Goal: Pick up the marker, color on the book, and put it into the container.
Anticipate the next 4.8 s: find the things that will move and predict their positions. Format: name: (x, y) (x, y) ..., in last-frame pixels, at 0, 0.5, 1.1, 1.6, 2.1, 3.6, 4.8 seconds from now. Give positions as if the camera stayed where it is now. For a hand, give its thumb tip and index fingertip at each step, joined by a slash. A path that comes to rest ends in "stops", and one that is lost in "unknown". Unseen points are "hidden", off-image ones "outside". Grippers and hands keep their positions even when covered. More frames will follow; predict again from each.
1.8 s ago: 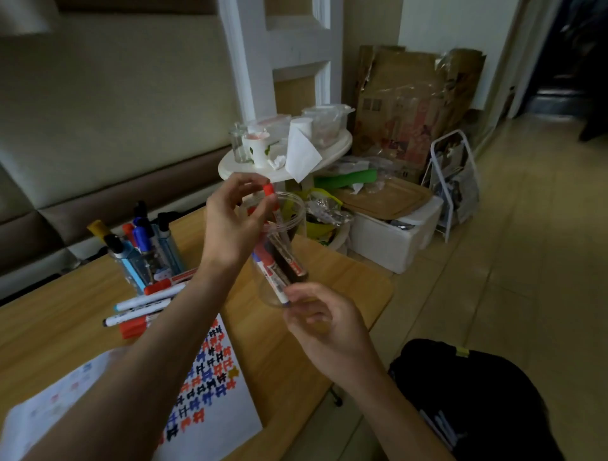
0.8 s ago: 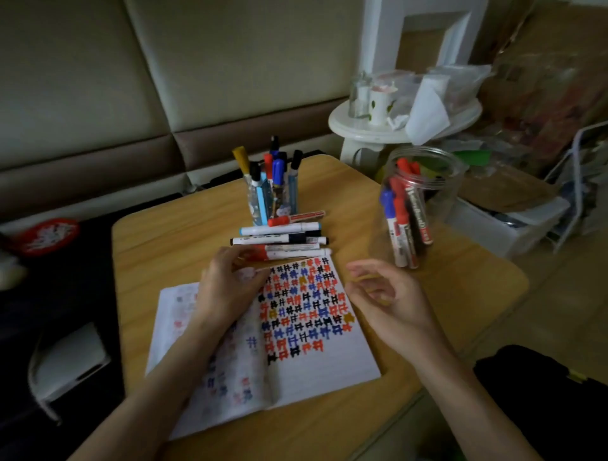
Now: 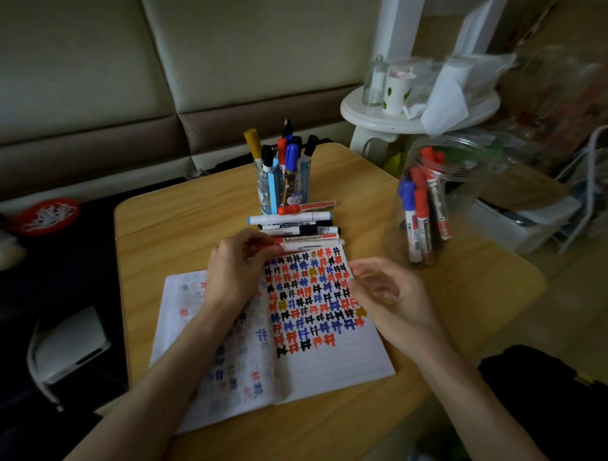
white retractable marker with red button: (298, 245) (312, 261) (308, 325) (322, 313) (326, 314) (381, 310) (382, 311)
left hand: (280, 247)/(274, 240) (274, 257)/(272, 242) (291, 279)/(285, 249) (276, 294)/(269, 260) (275, 304)/(271, 274) (281, 314)/(283, 294) (284, 320)/(284, 298)
right hand: (348, 284)/(347, 266) (334, 274)/(330, 248) (300, 318)/(317, 237) (320, 298)/(336, 237) (331, 288)/(342, 264) (363, 309)/(359, 316) (352, 320)/(353, 315)

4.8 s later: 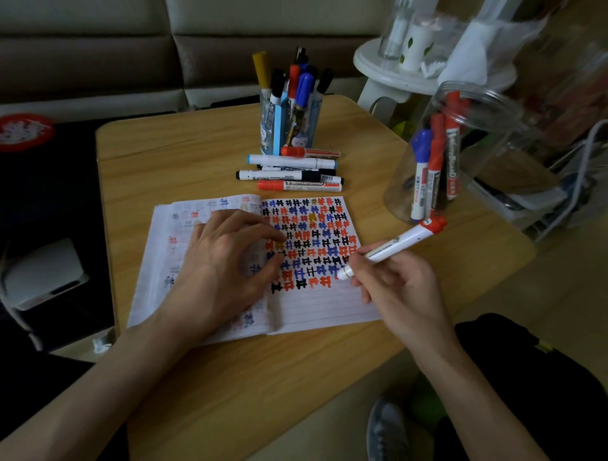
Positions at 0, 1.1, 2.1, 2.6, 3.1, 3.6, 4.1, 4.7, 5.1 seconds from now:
white retractable marker with red button: (391, 247) (389, 252) (375, 242) (372, 241) (363, 250) (352, 252) (347, 213) (485, 49) (468, 132)
left hand: (282, 257)/(282, 237) (280, 257)/(281, 238) (280, 259)/(282, 240) (281, 257)/(283, 240) (284, 256)/(286, 239) (287, 253)/(288, 234) (376, 204)/(376, 205) (530, 52)/outside (516, 80)/(509, 32)
right hand: (353, 261)/(353, 258) (347, 268)/(348, 267) (349, 256)/(420, 182) (348, 249)/(404, 181) (345, 257)/(389, 189) (333, 266)/(381, 185) (363, 234)/(405, 164) (463, 213)/(452, 191) (474, 213)/(458, 193)

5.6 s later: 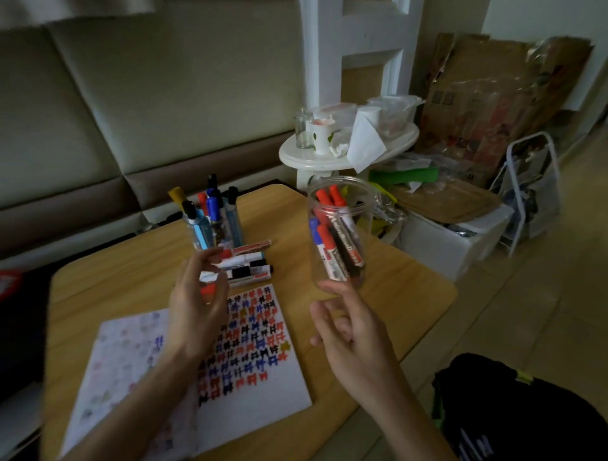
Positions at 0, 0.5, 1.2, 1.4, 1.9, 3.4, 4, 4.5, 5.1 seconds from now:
white marker with black cap: (229, 275) (229, 275) (214, 278) (240, 302) (248, 306) (317, 323) (311, 327) (313, 328) (319, 324)
left hand: (223, 276)/(220, 249) (199, 294)/(183, 280) (178, 293)/(176, 286) (193, 321)/(194, 315) (217, 363)/(223, 339) (213, 369)/(220, 351) (214, 365)/(219, 350) (214, 364)/(218, 350) (206, 357)/(218, 335)
right hand: (311, 306)/(313, 287) (287, 316)/(288, 301) (259, 326)/(268, 290) (242, 339)/(244, 285) (220, 332)/(222, 337) (274, 346)/(274, 344) (270, 354)/(268, 357) (272, 355)/(271, 356) (278, 350)/(275, 351)

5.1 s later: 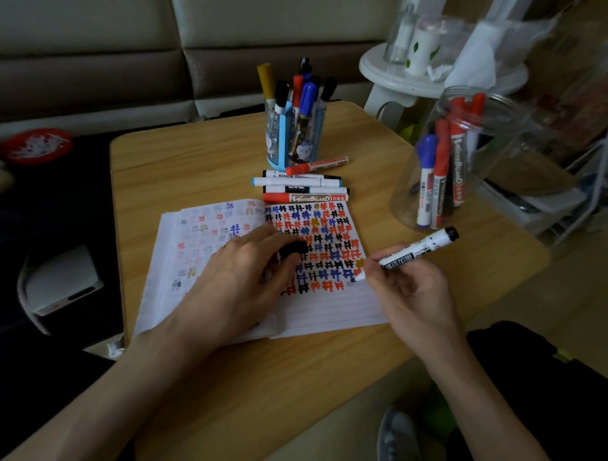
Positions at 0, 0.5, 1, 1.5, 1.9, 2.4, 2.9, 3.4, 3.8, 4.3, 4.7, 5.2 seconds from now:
white marker with black cap: (409, 253) (406, 248) (375, 254) (423, 252) (606, 310) hidden hidden hidden hidden hidden hidden hidden
red whiteboard marker: (305, 198) (305, 198) (305, 198) (305, 198) (305, 198) (305, 198) (305, 198) (305, 198) (309, 196) (356, 220) (357, 236) (370, 243)
left hand: (298, 253)/(309, 236) (311, 269)/(317, 248) (317, 268)/(327, 250) (341, 273)/(350, 256) (409, 283)/(416, 280) (420, 282)/(439, 289) (310, 223)/(317, 216) (278, 205)/(267, 188) (286, 193)/(273, 191) (308, 235)/(306, 219) (309, 253)/(317, 245) (314, 256)/(327, 267)
right hand: (366, 267)/(367, 266) (368, 260)/(363, 252) (365, 256)/(346, 259) (423, 246)/(412, 246) (600, 296)/(584, 307) outside (453, 256)/(454, 241) (357, 228)/(358, 220) (349, 226)/(348, 219) (347, 215)/(334, 237) (337, 230)/(329, 256) (345, 245)/(334, 251)

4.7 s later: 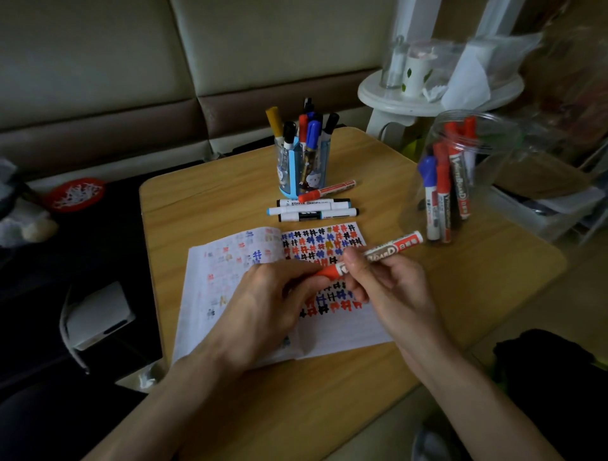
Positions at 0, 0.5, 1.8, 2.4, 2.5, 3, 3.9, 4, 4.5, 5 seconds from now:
red whiteboard marker: (369, 257) (381, 262) (406, 258) (417, 261) (413, 263) (413, 263) (414, 264) (412, 264) (418, 256) (380, 269)
left hand: (325, 276)/(332, 268) (330, 279)/(343, 288) (305, 278)/(307, 273) (325, 287)/(323, 268) (326, 287)/(324, 268) (326, 288)/(324, 269) (327, 286)/(325, 266) (326, 287)/(325, 266) (332, 287)/(331, 268) (330, 286)/(336, 274)
right hand: (349, 253)/(344, 277) (358, 266)/(348, 273) (376, 263)/(373, 273) (385, 267)/(387, 285) (385, 268)/(386, 285) (383, 271)/(384, 286) (385, 272)/(384, 285) (381, 273)/(382, 287) (389, 260)/(386, 263) (361, 281)/(354, 274)

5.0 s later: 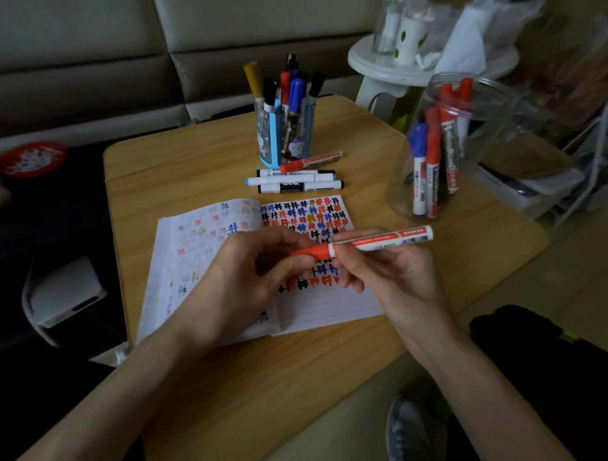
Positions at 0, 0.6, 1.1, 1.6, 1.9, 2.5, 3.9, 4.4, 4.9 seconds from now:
red whiteboard marker: (364, 243) (361, 244) (384, 119) (455, 101) (447, 146) stops
white marker with black band and white cap: (300, 187) (300, 187) (300, 187) (300, 187) (300, 187) (300, 187) (351, 219) (361, 227) (368, 228)
left hand: (310, 260)/(317, 247) (316, 253)/(321, 245) (354, 121)/(355, 111) (486, 35)/(469, 31) (466, 72)/(459, 47) (280, 203)/(275, 181) (323, 247)/(325, 229) (314, 240)/(324, 246) (318, 247)/(325, 230)
right hand: (343, 254)/(336, 247) (341, 255)/(336, 246) (416, 229)/(427, 199) (441, 207)/(451, 183) (438, 209)/(445, 187) (396, 220)/(400, 199) (356, 214)/(343, 222) (347, 220)/(339, 246) (361, 214)/(354, 236)

